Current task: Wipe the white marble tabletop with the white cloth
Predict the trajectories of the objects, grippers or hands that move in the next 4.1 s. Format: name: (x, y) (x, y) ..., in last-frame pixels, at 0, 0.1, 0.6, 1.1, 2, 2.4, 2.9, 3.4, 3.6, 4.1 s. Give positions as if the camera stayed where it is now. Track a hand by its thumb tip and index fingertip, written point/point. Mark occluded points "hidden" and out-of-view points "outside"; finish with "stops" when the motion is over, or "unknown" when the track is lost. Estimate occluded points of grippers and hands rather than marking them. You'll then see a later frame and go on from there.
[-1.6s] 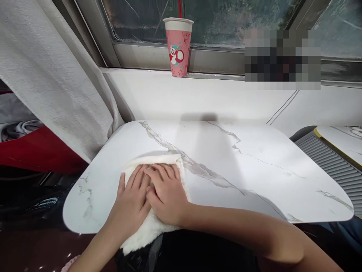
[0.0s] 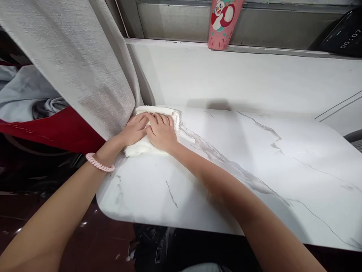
white cloth: (153, 131) (151, 136) (136, 200) (145, 154) (173, 121) (175, 182) (193, 154) (208, 120) (208, 119) (214, 162)
left hand: (150, 126)/(155, 118) (148, 132)/(154, 122) (129, 187)/(137, 164) (143, 147)/(149, 132) (171, 116)/(174, 109) (172, 170)/(177, 150) (194, 146)/(192, 134) (208, 112)/(210, 106) (209, 113)/(211, 107) (213, 155)/(211, 141)
right hand: (149, 125)/(147, 114) (146, 132)/(144, 120) (123, 205)/(126, 172) (139, 152)/(142, 133) (170, 118)/(170, 107) (173, 183)/(168, 157) (196, 140)/(190, 130) (210, 109)/(208, 104) (211, 110)/(208, 105) (218, 152)/(211, 139)

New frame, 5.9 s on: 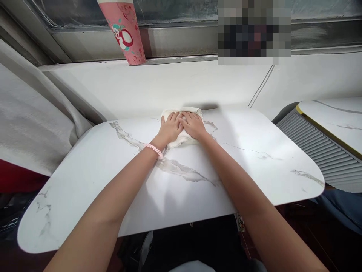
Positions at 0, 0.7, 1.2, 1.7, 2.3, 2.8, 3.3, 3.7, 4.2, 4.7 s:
white cloth: (182, 127) (197, 165) (209, 188) (220, 144) (216, 122) (221, 119) (235, 141) (275, 169) (264, 145) (247, 120)
left hand: (183, 124)/(185, 115) (200, 163)/(198, 146) (221, 189)/(206, 161) (223, 139)/(215, 128) (222, 117)/(216, 108) (223, 115)/(219, 107) (246, 142)/(238, 125) (291, 168)/(276, 146) (272, 143)/(262, 129) (257, 116)/(250, 109)
right hand: (181, 119)/(181, 114) (193, 164)/(194, 144) (213, 214)/(203, 161) (216, 136)/(205, 131) (217, 110)/(212, 110) (218, 109)/(214, 108) (235, 133)/(231, 126) (278, 157)/(268, 145) (264, 135)/(256, 128) (254, 109)/(245, 109)

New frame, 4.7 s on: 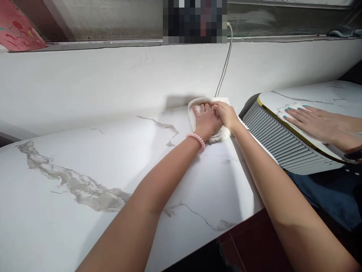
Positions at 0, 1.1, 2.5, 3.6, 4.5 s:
white cloth: (211, 119) (214, 120) (226, 161) (174, 122) (164, 205)
left hand: (219, 113)/(213, 105) (222, 115)/(215, 107) (236, 159)/(227, 141) (175, 116)/(175, 109) (166, 198)/(161, 171)
right hand: (215, 106)/(207, 107) (217, 109)/(210, 108) (228, 149)/(220, 144) (172, 109)/(170, 110) (158, 197)/(151, 180)

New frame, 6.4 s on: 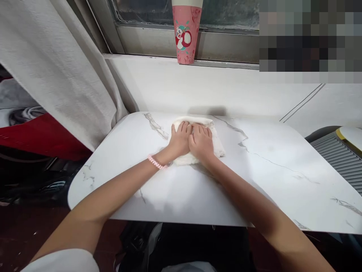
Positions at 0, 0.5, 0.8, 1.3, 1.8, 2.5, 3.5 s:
white cloth: (196, 141) (169, 201) (151, 173) (172, 128) (169, 120) (143, 158) (140, 127)
left hand: (192, 138)/(192, 125) (167, 189)/(175, 169) (154, 163)/(159, 149) (173, 122)/(177, 116) (171, 113)/(176, 111) (143, 150)/(149, 139) (141, 122)/(146, 116)
right hand: (193, 134)/(191, 127) (163, 200)/(169, 171) (137, 186)/(146, 154) (162, 128)/(169, 114) (163, 121)/(165, 107) (133, 169)/(135, 144) (126, 130)/(130, 115)

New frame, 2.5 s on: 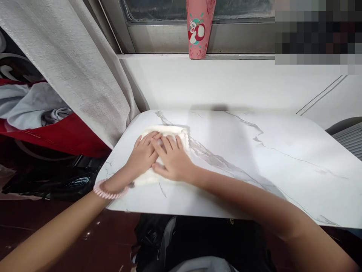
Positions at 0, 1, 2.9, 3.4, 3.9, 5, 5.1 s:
white cloth: (160, 154) (153, 124) (165, 130) (178, 117) (184, 131) (209, 145) (211, 135)
left hand: (160, 146)/(163, 136) (155, 119)/(158, 114) (166, 122)/(167, 117) (177, 110)/(179, 107) (183, 127)/(184, 120) (214, 140)/(209, 130) (214, 129)/(210, 122)
right hand: (152, 165)/(153, 141) (141, 128)/(144, 113) (157, 135)/(156, 119) (172, 118)/(170, 106) (177, 136)/(175, 122) (213, 134)/(209, 132) (212, 124)/(209, 123)

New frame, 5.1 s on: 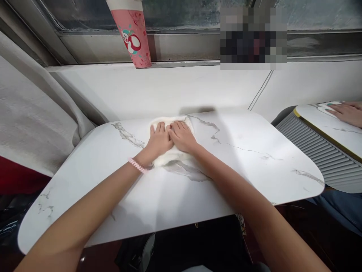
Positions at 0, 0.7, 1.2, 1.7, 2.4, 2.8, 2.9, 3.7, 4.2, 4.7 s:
white cloth: (171, 141) (176, 123) (191, 135) (220, 176) (237, 186) (220, 135) (221, 126) (240, 135) (260, 144) (284, 154)
left hand: (172, 135)/(170, 128) (178, 121)/(176, 115) (200, 142)/(191, 122) (249, 198)/(220, 149) (269, 209)/(246, 155) (238, 141)/(226, 120) (236, 132)/(225, 114) (262, 139)/(242, 119) unknown
right hand: (170, 131)/(168, 130) (177, 118)/(174, 115) (190, 134)/(189, 123) (226, 186)/(214, 148) (239, 192)/(225, 153) (224, 136)/(217, 121) (224, 126)/(216, 116) (242, 131)/(231, 121) unknown

